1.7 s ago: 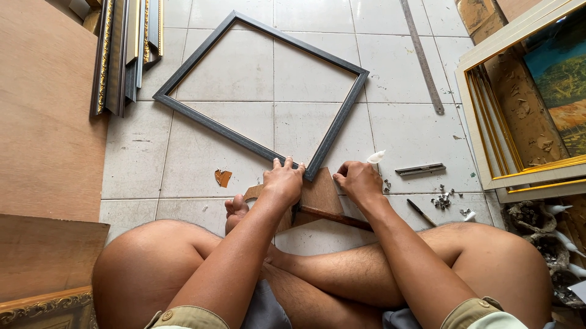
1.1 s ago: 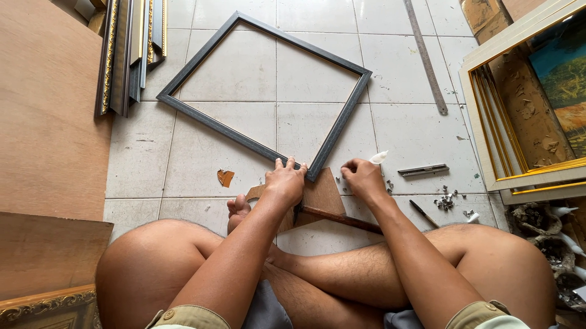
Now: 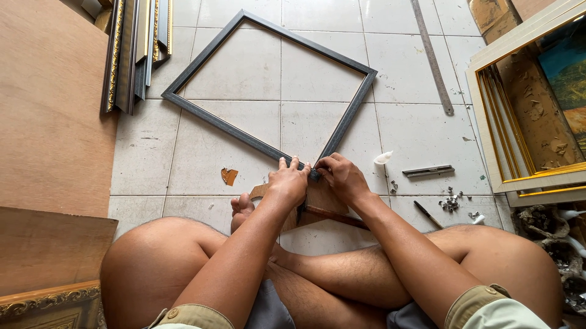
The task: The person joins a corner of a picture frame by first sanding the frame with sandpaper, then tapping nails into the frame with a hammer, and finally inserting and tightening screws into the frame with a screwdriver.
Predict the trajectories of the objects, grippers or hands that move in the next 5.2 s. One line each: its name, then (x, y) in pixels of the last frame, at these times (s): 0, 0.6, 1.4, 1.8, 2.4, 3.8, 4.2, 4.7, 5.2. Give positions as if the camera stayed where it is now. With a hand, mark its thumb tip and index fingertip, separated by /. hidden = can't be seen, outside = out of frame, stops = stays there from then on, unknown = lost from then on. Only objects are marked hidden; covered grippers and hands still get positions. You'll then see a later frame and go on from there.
hammer with wooden handle: (335, 217) (335, 217) (335, 217) (335, 217) (335, 217) (335, 217) (335, 217) (335, 213) (351, 184)
right hand: (320, 170)/(318, 167) (319, 174)/(316, 169) (320, 173)/(318, 168) (319, 169)/(316, 165) (317, 170)/(315, 166) (320, 168)/(316, 163) (324, 163)/(327, 159) (317, 216)/(317, 206) (333, 177)/(330, 171)

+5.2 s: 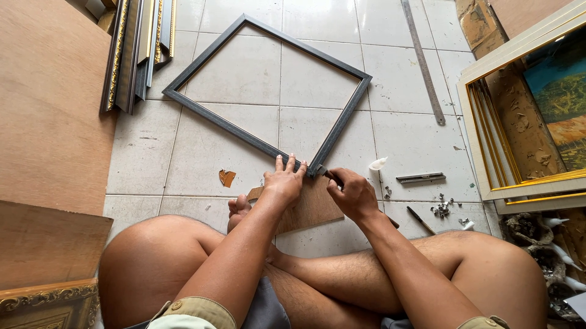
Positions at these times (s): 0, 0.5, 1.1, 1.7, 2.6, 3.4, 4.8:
right hand: (330, 180)/(327, 175) (332, 175)/(328, 168) (333, 176)/(327, 166) (331, 174)/(326, 162) (331, 167)/(327, 155) (325, 178)/(321, 165) (329, 168)/(328, 153)

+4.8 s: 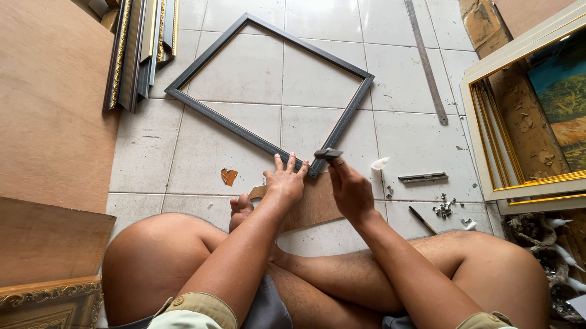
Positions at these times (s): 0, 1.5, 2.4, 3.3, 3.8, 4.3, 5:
dark grey picture frame: (273, 94) (274, 94) (265, 92) (305, 95) (304, 88) (285, 92) (278, 90)
hammer with wooden handle: (348, 181) (346, 187) (351, 224) (344, 237) stops
left hand: (294, 182)/(306, 163) (295, 180)/(307, 163) (306, 177)/(292, 161) (285, 182)/(299, 167) (295, 146)/(284, 147) (285, 149)/(274, 150) (307, 188)/(305, 160)
right hand: (331, 167)/(330, 152) (328, 173)/(324, 157) (316, 225)/(332, 224) (364, 145)/(357, 141) (369, 145)/(346, 140) (314, 177)/(311, 169) (305, 214)/(306, 202)

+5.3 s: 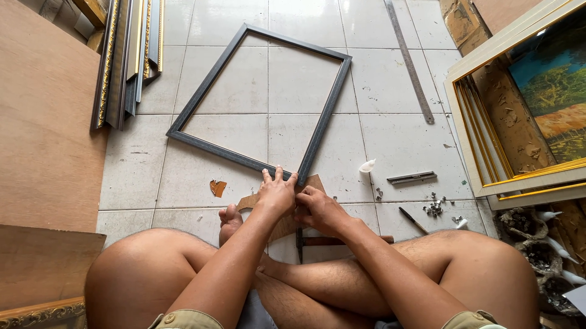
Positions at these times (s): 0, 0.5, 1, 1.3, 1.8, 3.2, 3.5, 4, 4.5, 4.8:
left hand: (293, 203)/(295, 177) (289, 204)/(296, 179) (291, 207)/(296, 176) (294, 207)/(297, 176) (291, 208)/(292, 173) (289, 207)/(291, 174) (288, 206)/(291, 174) (288, 205)/(291, 174) (287, 207)/(290, 174) (285, 213)/(291, 180)
right hand: (296, 220)/(299, 209) (343, 188)/(343, 183) (371, 186)/(372, 182) (356, 189)/(357, 183) (330, 195)/(329, 194) (305, 181)/(299, 166) (304, 181)/(299, 164) (304, 177)/(305, 161) (301, 228)/(308, 221) (319, 257)/(316, 241)

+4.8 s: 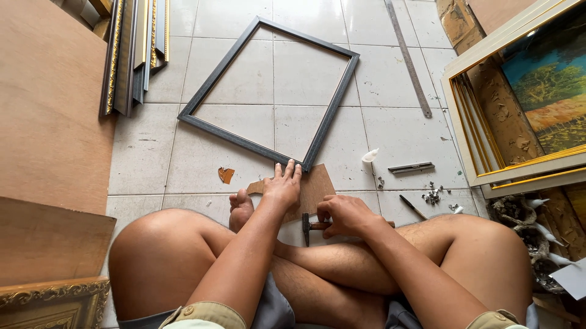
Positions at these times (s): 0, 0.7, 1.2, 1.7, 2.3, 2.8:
hammer with wooden handle: (341, 226) (351, 187) (342, 185) stops
right hand: (328, 238)/(325, 223) (335, 185)/(337, 177) (329, 175)/(323, 161) (326, 174)/(319, 158) stops

